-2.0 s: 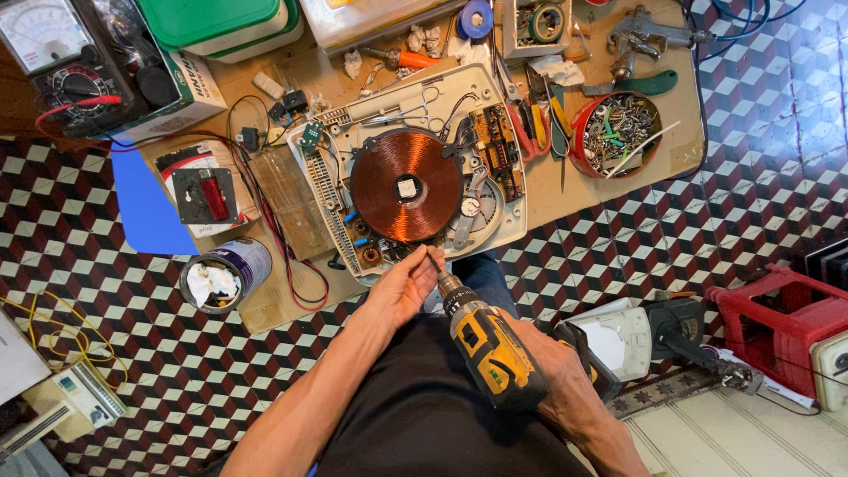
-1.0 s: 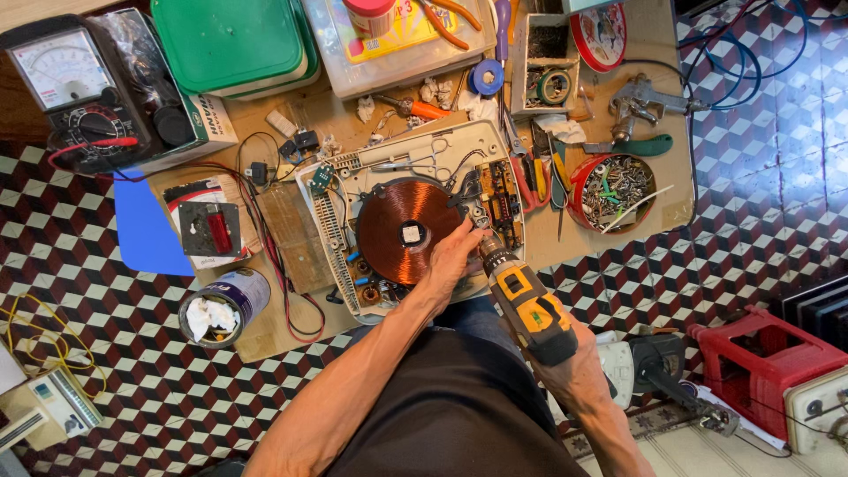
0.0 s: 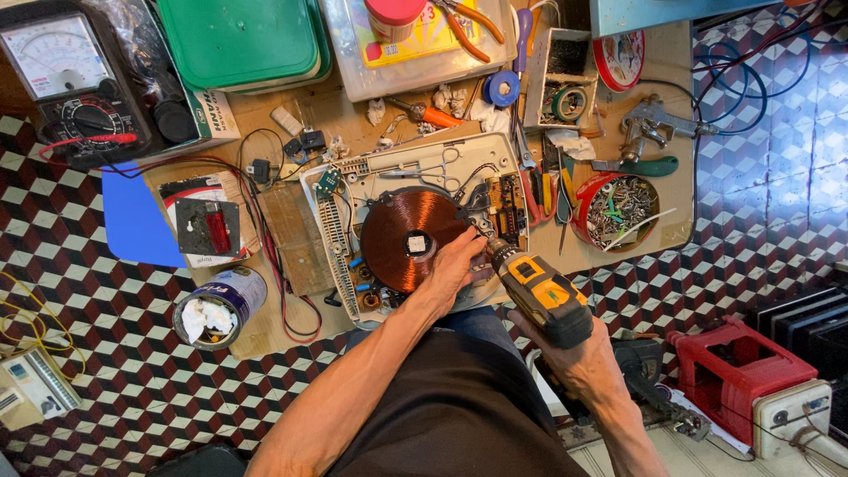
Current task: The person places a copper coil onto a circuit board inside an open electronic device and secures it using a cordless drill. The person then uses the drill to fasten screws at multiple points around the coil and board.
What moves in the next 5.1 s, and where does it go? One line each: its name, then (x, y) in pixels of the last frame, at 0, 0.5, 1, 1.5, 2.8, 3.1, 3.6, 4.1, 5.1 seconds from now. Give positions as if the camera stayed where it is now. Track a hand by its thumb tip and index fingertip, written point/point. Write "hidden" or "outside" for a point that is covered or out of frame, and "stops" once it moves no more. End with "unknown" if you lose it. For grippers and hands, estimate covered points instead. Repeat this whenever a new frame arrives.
yellow and black cordless drill: (541, 294) (533, 265) (518, 286) (522, 307) (506, 295) (503, 290) (500, 281) (485, 274) (487, 378)
left hand: (482, 238)/(488, 231) (386, 258)/(389, 239) (359, 335)/(358, 324) (340, 331)/(340, 318) (393, 340)/(392, 321) (393, 336)/(389, 319) (403, 328)/(402, 317) (333, 331)/(336, 319) (317, 323)/(309, 319)
right hand: (516, 328)/(522, 306) (513, 299)/(526, 271) (488, 323)/(499, 295) (492, 341)/(502, 303) (477, 330)/(487, 299) (478, 322)/(493, 296) (480, 321)/(500, 305) (480, 316)/(500, 285) (467, 407)/(467, 385)

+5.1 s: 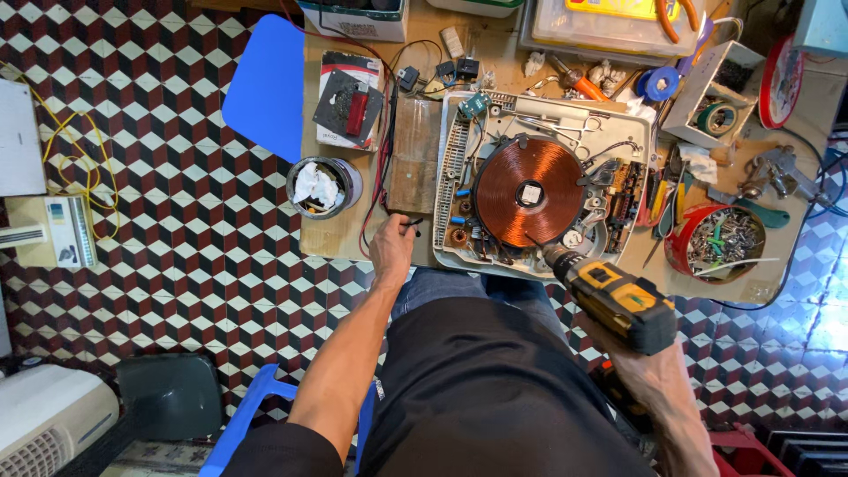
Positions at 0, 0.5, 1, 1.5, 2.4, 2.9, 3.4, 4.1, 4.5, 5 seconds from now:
yellow and black cordless drill: (616, 299) (593, 310) (574, 333) (583, 359) (596, 387) (567, 367) (559, 355) (556, 360) (547, 356) (539, 348)
small black plastic clip: (413, 225) (417, 226) (413, 223) (429, 225) (500, 220) (505, 212) (497, 205) (524, 222) stops
left hand: (413, 227)/(406, 222) (413, 227)/(407, 218) (417, 228)/(407, 222) (425, 233)/(423, 226) (494, 223)/(494, 219) (494, 216)/(493, 210) (488, 196)/(485, 191) (511, 220)/(517, 218) (512, 218)/(510, 214) (510, 222)/(509, 216)
right hand: (586, 322)/(585, 305) (572, 334)/(577, 325) (559, 361)/(568, 343) (560, 385)/(563, 364) (565, 388)/(576, 380) (535, 368)/(542, 363) (530, 354)/(536, 353) (528, 360)/(531, 360) (517, 358)/(522, 358) (513, 357)/(517, 355)

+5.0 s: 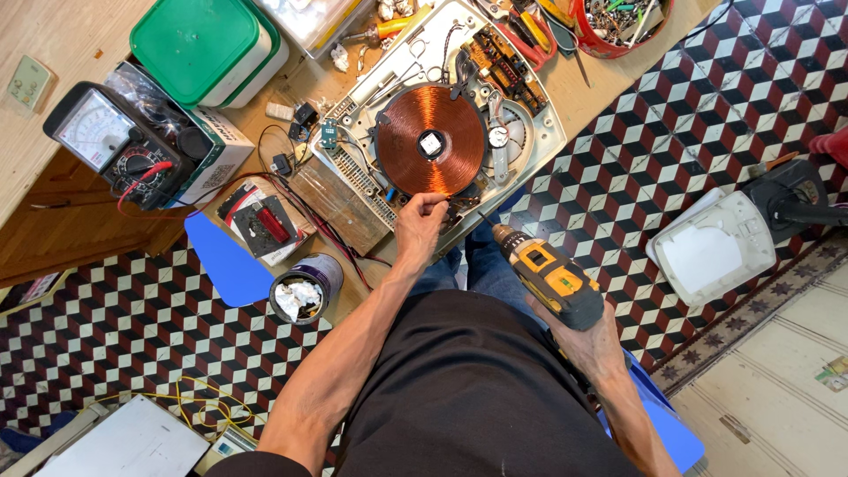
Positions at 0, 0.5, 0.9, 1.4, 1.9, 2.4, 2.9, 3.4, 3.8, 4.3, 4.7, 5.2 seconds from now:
yellow and black cordless drill: (551, 278) (529, 271) (525, 271) (522, 273) (515, 283) (503, 288) (501, 277) (485, 249) (474, 257) (450, 271) (450, 274) (461, 275)
left hand: (444, 204)/(443, 198) (442, 210)/(446, 200) (438, 215)/(437, 202) (439, 217)/(439, 206) (439, 221)/(426, 209) (440, 214)/(429, 214) (435, 217)/(426, 217) (444, 231)/(433, 222) (447, 227)/(439, 228) (438, 227)/(444, 233) (442, 228)/(442, 230) (445, 217)/(442, 229)
right hand: (533, 307)/(543, 297) (510, 297)/(520, 282) (505, 297)/(515, 284) (503, 300)/(513, 289) (506, 312)/(516, 288) (504, 308)/(508, 261) (498, 304)/(504, 265) (484, 274)/(490, 235) (481, 281)/(486, 238) (465, 288)/(473, 258) (467, 296)/(472, 264) (474, 292)/(473, 247)

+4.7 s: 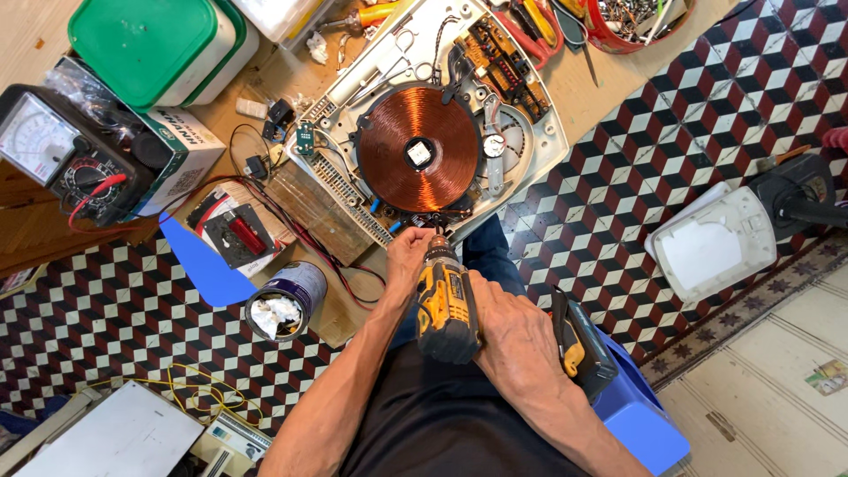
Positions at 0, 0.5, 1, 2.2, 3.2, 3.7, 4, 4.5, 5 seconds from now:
yellow and black cordless drill: (447, 305) (458, 304) (435, 311) (421, 306) (419, 312) (500, 282) (539, 232) (489, 222) (491, 226)
left hand: (436, 233)/(437, 235) (440, 224)/(436, 236) (440, 222)/(435, 231) (448, 237)/(445, 216) (437, 230)/(437, 213) (429, 253)/(432, 244) (448, 257)/(445, 243) (459, 243)/(441, 238) (461, 227)/(451, 231)
right hand: (463, 327)/(470, 295) (471, 323)/(471, 276) (462, 338)/(463, 284) (463, 345)/(470, 276) (460, 344)/(467, 278) (501, 316)/(505, 276) (529, 274)/(524, 249) (499, 267)/(489, 241) (501, 267)/(489, 240)

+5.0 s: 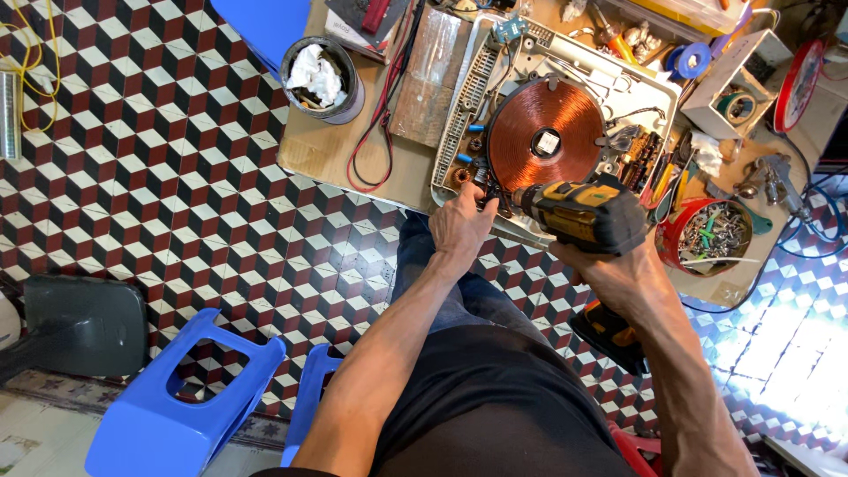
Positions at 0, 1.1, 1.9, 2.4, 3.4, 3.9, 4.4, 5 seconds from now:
yellow and black cordless drill: (586, 215) (591, 208) (589, 195) stops
left hand: (496, 201)/(479, 195) (482, 185)/(483, 200) (484, 186)/(481, 203) (483, 187)/(481, 199) (486, 192)/(485, 202) (486, 175)/(482, 185) (485, 174)/(481, 186) (483, 189)/(480, 194)
right hand: (553, 247)/(561, 223) (560, 245)/(570, 230) (565, 232)/(572, 212) stops

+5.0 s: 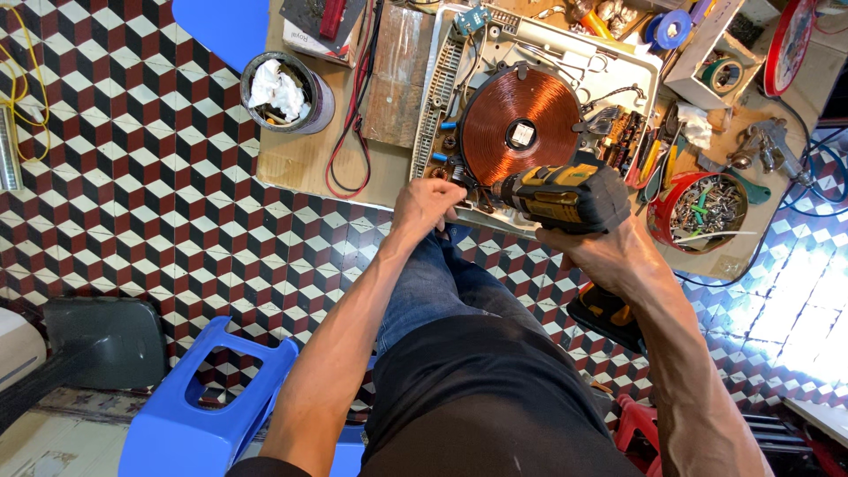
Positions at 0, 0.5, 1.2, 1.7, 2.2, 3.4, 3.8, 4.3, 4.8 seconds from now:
yellow and black cordless drill: (567, 197) (570, 199) (572, 196) (575, 195) (572, 193) (547, 229) (569, 210) (514, 259) (514, 254)
left hand: (463, 191)/(461, 196) (464, 197)/(464, 202) (482, 204)/(483, 205) (471, 195)/(465, 199) (466, 196)/(464, 197) (458, 195)/(460, 198) (463, 197)/(464, 200) (465, 196)/(462, 202) (465, 198)/(457, 206)
right hand: (543, 232)/(548, 207) (546, 236)/(555, 205) (545, 236)/(553, 211) (547, 234)/(551, 205) (545, 233)/(556, 208) (528, 256)/(537, 240) (540, 241)/(547, 227) (515, 286)/(523, 241) (498, 282)/(527, 235)

